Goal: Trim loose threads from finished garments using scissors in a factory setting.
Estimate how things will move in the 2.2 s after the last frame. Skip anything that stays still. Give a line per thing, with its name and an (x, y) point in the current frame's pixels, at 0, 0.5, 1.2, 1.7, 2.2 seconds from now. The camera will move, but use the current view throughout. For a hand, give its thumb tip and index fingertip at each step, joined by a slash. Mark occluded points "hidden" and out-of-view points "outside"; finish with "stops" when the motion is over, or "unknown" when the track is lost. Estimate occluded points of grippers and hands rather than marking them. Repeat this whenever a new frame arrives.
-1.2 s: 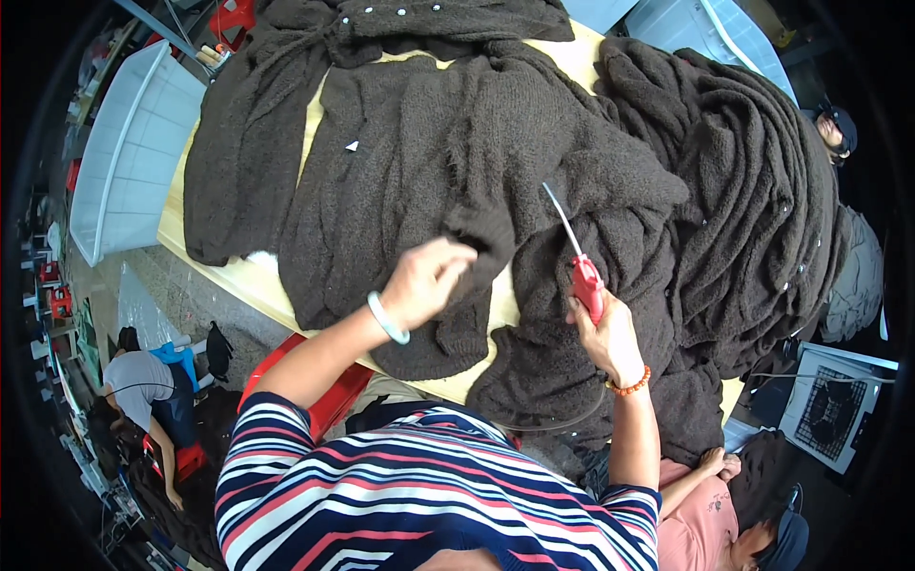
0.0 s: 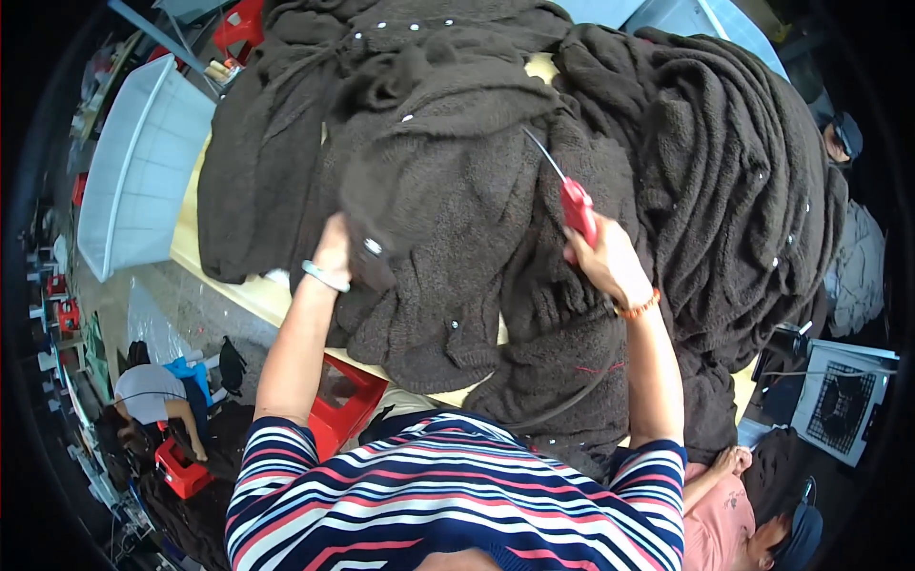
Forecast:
red-handled tool with thin metal tip: (570, 194) (587, 270) (525, 240) (544, 263) (508, 284)
dark brown buttoned knit cardigan: (422, 221) (446, 228) (442, 218) stops
left hand: (360, 211)/(368, 202) (488, 202)/(481, 145) (466, 174)/(467, 171) (480, 202)/(462, 163) (451, 196)/(446, 193)
right hand: (567, 228)/(571, 231) (586, 304)/(588, 295) (534, 273)/(544, 267) (544, 296)/(553, 290) (519, 314)/(526, 310)

